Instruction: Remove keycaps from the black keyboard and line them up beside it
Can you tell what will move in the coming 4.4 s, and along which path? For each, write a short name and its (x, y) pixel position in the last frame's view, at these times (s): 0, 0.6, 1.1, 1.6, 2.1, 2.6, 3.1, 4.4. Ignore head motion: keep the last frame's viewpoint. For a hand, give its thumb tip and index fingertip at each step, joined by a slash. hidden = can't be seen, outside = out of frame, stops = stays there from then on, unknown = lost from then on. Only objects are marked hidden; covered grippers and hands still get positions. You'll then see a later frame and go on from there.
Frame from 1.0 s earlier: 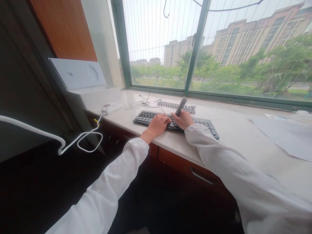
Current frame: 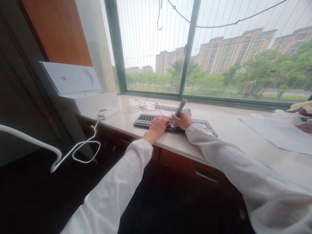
right hand: (173, 115)/(176, 123) (173, 115)/(176, 123) (173, 115)/(175, 123) (171, 114)/(174, 121) (168, 107)/(169, 111) (181, 105)/(181, 112) (176, 103)/(174, 109) (171, 104)/(174, 111)

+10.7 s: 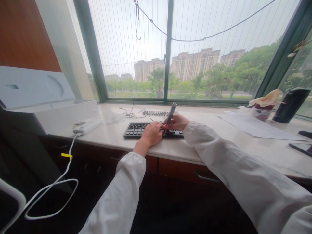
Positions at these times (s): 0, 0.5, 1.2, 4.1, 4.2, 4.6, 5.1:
dark gray utility knife: (171, 114) (171, 112) (167, 114) (165, 114) (162, 115) (162, 116) (165, 115)
right hand: (166, 130)/(165, 123) (163, 121)/(167, 123) (163, 121)/(165, 119) (163, 127)/(166, 126) stops

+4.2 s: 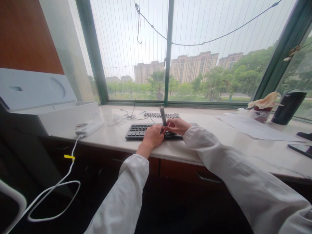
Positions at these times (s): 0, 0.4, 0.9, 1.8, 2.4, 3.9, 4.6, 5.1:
dark gray utility knife: (163, 117) (164, 118) (167, 117) (173, 114) (172, 115) (170, 115) stops

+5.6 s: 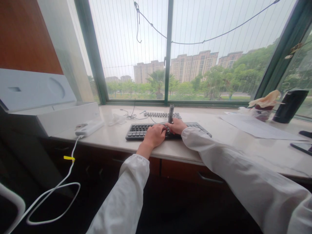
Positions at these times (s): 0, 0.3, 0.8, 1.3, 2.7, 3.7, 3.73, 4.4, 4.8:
right hand: (166, 125)/(169, 129) (162, 125)/(166, 126) (166, 130)/(168, 127) (165, 126)/(168, 125) (165, 123)/(169, 125) (164, 123)/(165, 125) (164, 123)/(165, 125) (167, 119)/(167, 123) (167, 120)/(169, 126)

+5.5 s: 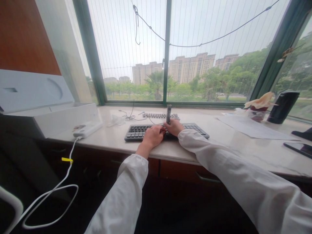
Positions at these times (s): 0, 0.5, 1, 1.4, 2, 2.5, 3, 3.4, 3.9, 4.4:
dark gray utility knife: (169, 115) (165, 116) (164, 116) (164, 116) (164, 117) (165, 117) (165, 117) (168, 116) (171, 113) (187, 105)
right hand: (165, 123)/(166, 127) (163, 124)/(163, 126) (162, 123)/(162, 126) (162, 123)/(162, 125) (162, 124)/(162, 124) (163, 123)/(163, 124) (163, 123)/(163, 124) (164, 122)/(164, 125) (167, 119)/(166, 124) (176, 108)/(175, 111)

